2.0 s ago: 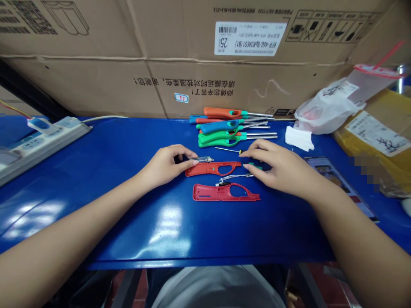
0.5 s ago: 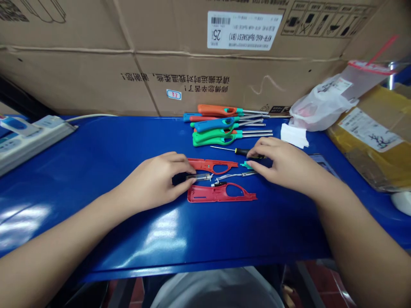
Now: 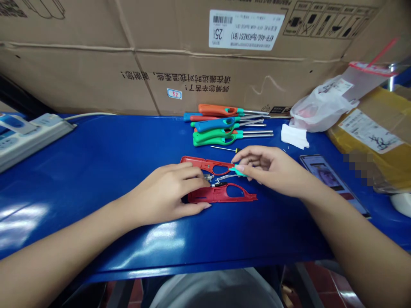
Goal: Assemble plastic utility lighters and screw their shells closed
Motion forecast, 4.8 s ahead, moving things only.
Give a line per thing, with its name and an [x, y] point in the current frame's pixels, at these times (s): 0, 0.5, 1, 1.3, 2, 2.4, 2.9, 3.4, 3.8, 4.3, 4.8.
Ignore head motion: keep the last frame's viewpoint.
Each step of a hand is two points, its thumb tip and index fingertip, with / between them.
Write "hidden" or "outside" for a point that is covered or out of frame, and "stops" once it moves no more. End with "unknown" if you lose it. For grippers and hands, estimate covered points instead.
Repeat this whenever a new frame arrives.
teal lighter trigger: [238, 171] [241, 165] stops
metal nozzle tube with wired igniter: [230, 176] [230, 176] [244, 174] [243, 173] [233, 181] [234, 182] [232, 184] [228, 184] [227, 182] [227, 178] [226, 176]
left hand: [208, 204]/[210, 189] [205, 209]/[205, 193] [213, 197]/[214, 186] [215, 200]/[211, 184] [206, 177]/[211, 171] [207, 177]/[213, 172] [211, 183]/[214, 178] [212, 176]/[216, 174] [212, 175]/[214, 177] [213, 174]/[211, 181] [211, 171]/[211, 178]
right hand: [234, 169]/[233, 167] [240, 171]/[236, 163] [249, 174]/[245, 171] [247, 173]/[247, 176] [244, 185]/[233, 183] [245, 183]/[232, 184] [238, 185]/[235, 189] [236, 184]/[235, 191] [232, 185]/[237, 188] [233, 183]/[230, 186] [238, 180]/[225, 178]

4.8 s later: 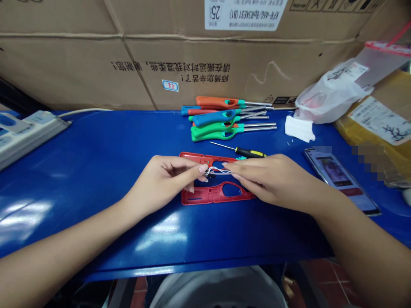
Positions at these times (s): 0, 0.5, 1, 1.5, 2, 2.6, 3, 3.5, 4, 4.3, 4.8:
metal nozzle tube with wired igniter: [225, 173] [233, 182] [244, 193] [244, 192] [244, 195] [241, 191] [238, 190] [237, 189] [236, 189] [241, 188] [241, 188]
red lighter shell half: [216, 194] [216, 194] [216, 194] [216, 194] [216, 194] [218, 193] [216, 192] [215, 190] [212, 189] stops
left hand: [209, 168]/[209, 175] [209, 168]/[210, 168] [213, 193]/[219, 192] [214, 190]/[219, 184] [212, 190]/[218, 189] [209, 188]/[214, 186] [208, 188]/[212, 187] [207, 185]/[212, 185] stops
right hand: [239, 177]/[225, 174] [240, 183]/[232, 181] [258, 190]/[250, 198] [260, 190]/[251, 197] [259, 194]/[251, 201] [255, 188]/[250, 198] [256, 186]/[254, 199] [243, 185]/[246, 195] [238, 184]/[237, 183] [250, 162]/[247, 157] [249, 165]/[250, 172]

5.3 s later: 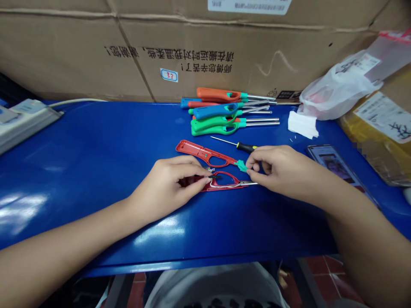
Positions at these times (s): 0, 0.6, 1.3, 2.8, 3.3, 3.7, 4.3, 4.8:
teal lighter trigger: [241, 166] [225, 180] [225, 179] [224, 175] [224, 176] [226, 181] [225, 180] [221, 181]
metal nozzle tube with wired igniter: [243, 184] [225, 188] [226, 187] [227, 181] [227, 184] [228, 189] [221, 187] [218, 188]
left hand: [210, 180]/[213, 177] [210, 180]/[214, 177] [212, 187]/[221, 179] [211, 187]/[222, 177] [212, 189]/[219, 177] [212, 193]/[221, 183] [210, 189]/[225, 175] [215, 186]/[219, 182]
right hand: [253, 170]/[251, 174] [237, 183]/[239, 188] [237, 183]/[240, 188] [238, 176]/[238, 182] [244, 177]/[244, 187] [238, 180]/[240, 191] [225, 184]/[227, 178] [222, 185]/[228, 180]

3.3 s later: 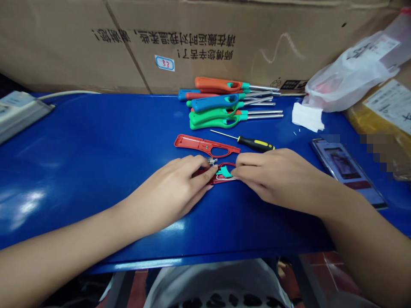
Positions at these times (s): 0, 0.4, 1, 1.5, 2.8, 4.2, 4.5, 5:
teal lighter trigger: [224, 172] [226, 177] [225, 177] [221, 177] [215, 170] stops
metal nozzle tube with wired igniter: [227, 180] [228, 185] [221, 183] [218, 184] [233, 172] [228, 176] stops
left hand: [211, 185]/[219, 173] [211, 190]/[220, 179] [209, 186]/[226, 171] [214, 183]/[219, 178] [204, 173]/[213, 166] [205, 173]/[216, 163] stops
right hand: [245, 173]/[245, 184] [239, 176]/[240, 187] [225, 180]/[227, 174] [222, 182]/[228, 175] unknown

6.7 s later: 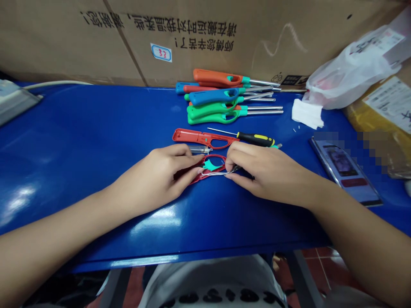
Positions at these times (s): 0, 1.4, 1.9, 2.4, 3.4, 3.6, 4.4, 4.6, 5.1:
metal nozzle tube with wired igniter: [225, 174] [225, 170] [224, 173] [221, 174] [223, 175] [223, 176] [233, 172] stops
right hand: [230, 173]/[231, 173] [233, 167]/[231, 171] [235, 177]/[232, 177] [230, 176]/[227, 178] [237, 181]/[234, 183] [239, 186]/[236, 190] [247, 170]/[243, 171] [246, 167]/[237, 173] [248, 167]/[239, 176]

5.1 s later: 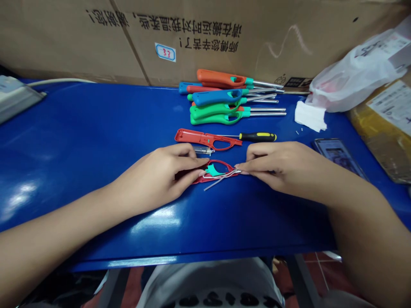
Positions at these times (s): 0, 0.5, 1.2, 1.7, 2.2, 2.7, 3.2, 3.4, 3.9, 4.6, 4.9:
metal nozzle tube with wired igniter: [234, 173] [231, 174] [228, 173] [224, 172] [220, 174] [219, 175] [229, 173] stops
left hand: [202, 171]/[213, 163] [203, 171]/[214, 163] [206, 172]/[213, 165] [211, 175]/[213, 174] [210, 175]/[211, 175] [209, 174]/[211, 176] [207, 183]/[211, 180] [205, 184]/[209, 181] [206, 187]/[205, 183] [203, 188]/[205, 182] [203, 180]/[211, 173]
right hand: [250, 168]/[240, 177] [239, 171]/[235, 176] [233, 175]/[231, 179] [229, 175]/[230, 175] [229, 176]/[227, 175] [228, 175]/[226, 179] [233, 174]/[227, 171] [235, 165]/[234, 166] [235, 169]/[233, 171] [232, 169]/[233, 174] [234, 168]/[233, 170]

